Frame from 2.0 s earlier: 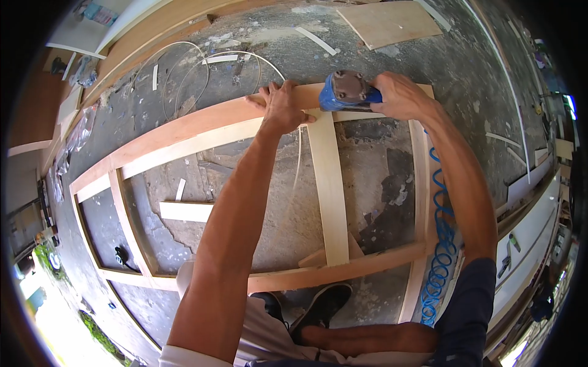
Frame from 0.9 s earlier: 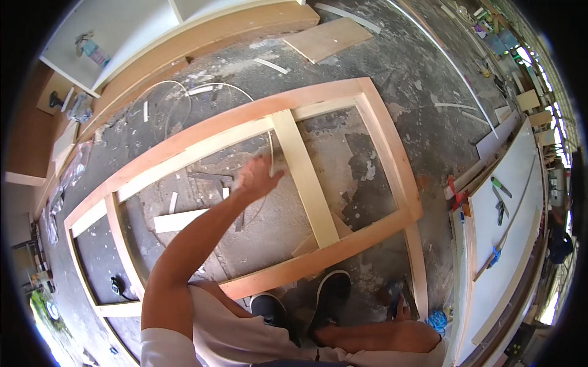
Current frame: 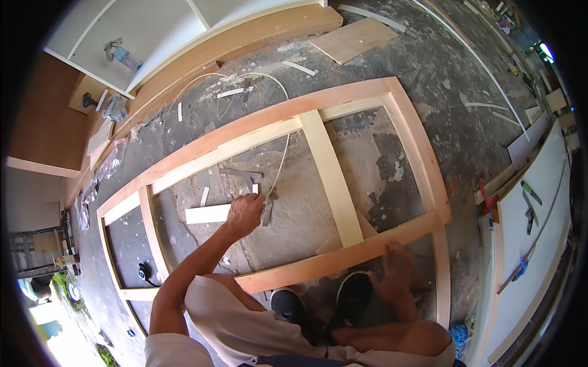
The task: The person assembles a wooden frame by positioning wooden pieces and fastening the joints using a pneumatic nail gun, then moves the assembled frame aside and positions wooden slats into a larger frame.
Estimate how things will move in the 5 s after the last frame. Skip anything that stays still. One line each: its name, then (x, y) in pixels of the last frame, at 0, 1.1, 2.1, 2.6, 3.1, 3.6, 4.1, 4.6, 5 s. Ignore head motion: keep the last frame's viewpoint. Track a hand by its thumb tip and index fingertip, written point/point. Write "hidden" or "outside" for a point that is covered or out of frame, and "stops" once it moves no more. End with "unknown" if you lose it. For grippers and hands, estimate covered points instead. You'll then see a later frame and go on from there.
narrow wooden frame with crosspieces: (271, 193) (222, 210) (118, 103) (129, 81) (159, 49) (156, 59) (171, 31) stops
thin curled edge-banding strip: (284, 91) (221, 97) (221, 97) (221, 97) (221, 97) (221, 97) (221, 97) hidden hidden
left hand: (261, 210)/(261, 206) (215, 283)/(208, 270) (160, 321)/(142, 294) outside outside outside unknown
right hand: (376, 269)/(394, 241) (365, 246)/(378, 208) (148, 24)/(156, 16) (151, 3)/outside outside outside outside outside unknown

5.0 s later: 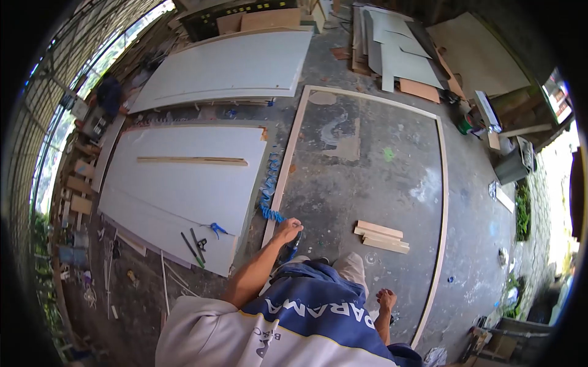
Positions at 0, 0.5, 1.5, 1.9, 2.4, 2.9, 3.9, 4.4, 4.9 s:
long pale wooden slat: (193, 161) (193, 161) (193, 161) (193, 161) (193, 161) (193, 161) (193, 161) (205, 163) (204, 148)
left hand: (302, 230)/(298, 227) (291, 220)/(289, 222) (281, 188)/(278, 190) (291, 155)/(288, 159) (311, 119)/(307, 125) (311, 113)/(309, 117) (297, 134)/(294, 142) (304, 143)/(305, 148) (311, 154)/(312, 159)
right hand: (382, 288)/(382, 288) (386, 231)/(386, 235) (335, 133)/(330, 127) (295, 96)/(289, 96) (270, 86)/(264, 86) (285, 82)/(283, 81) (247, 135)/(250, 134) (236, 166)/(238, 163) (237, 145)/(239, 146)

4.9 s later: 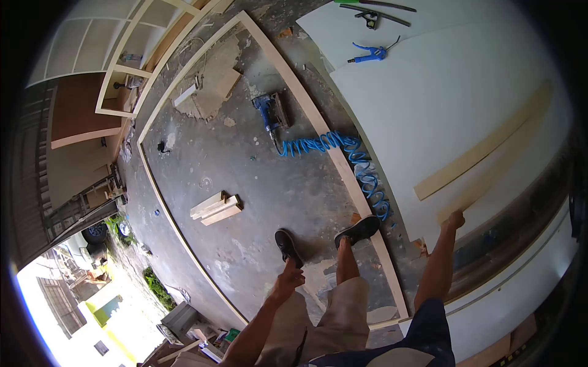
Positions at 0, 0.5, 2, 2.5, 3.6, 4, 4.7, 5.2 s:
long pale wooden slat: (501, 165) (515, 192) (291, 317) (253, 320) (258, 295) (257, 285) (263, 277) (263, 277)
left hand: (303, 280)/(302, 272) (275, 286)/(278, 279) (226, 318)/(222, 313) (213, 325)/(209, 319) (223, 305)/(221, 296) (228, 294)/(225, 287) (233, 283)/(232, 278) (235, 282)/(233, 276)
right hand: (456, 207)/(453, 207) (465, 256)/(467, 248) (285, 327)/(285, 314) (249, 316)/(251, 312) (255, 287)/(264, 290) (264, 281)/(269, 280) (265, 276)/(269, 274) (262, 277)/(266, 275)

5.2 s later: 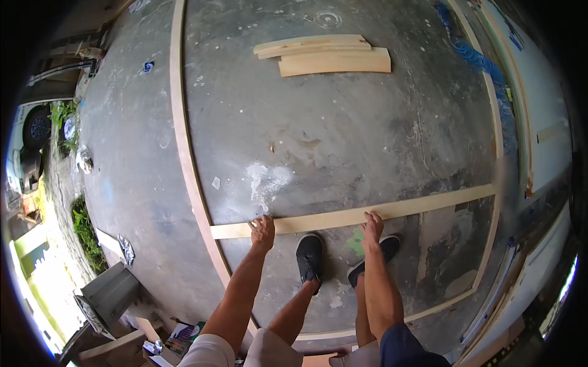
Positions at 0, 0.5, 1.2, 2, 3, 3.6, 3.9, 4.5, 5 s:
long pale wooden slat: (354, 217) (370, 217) (374, 210) (369, 214) (373, 210) (376, 209) (382, 210) (390, 211) (389, 236)
left hand: (268, 229)/(266, 217) (268, 236)/(269, 223) (269, 236)/(269, 219) (270, 239)/(269, 221) (286, 239)/(284, 217) (300, 233)/(303, 214) (325, 235)/(322, 212) (328, 233)/(331, 217) (338, 269)/(334, 244)
right hand: (365, 211)/(366, 211) (379, 204)/(391, 219) (378, 200)/(393, 214) (380, 202)/(395, 213) (380, 227)/(388, 228) (362, 265)/(370, 261) (371, 347)/(379, 334) (373, 360)/(381, 351) (376, 349)/(384, 344)

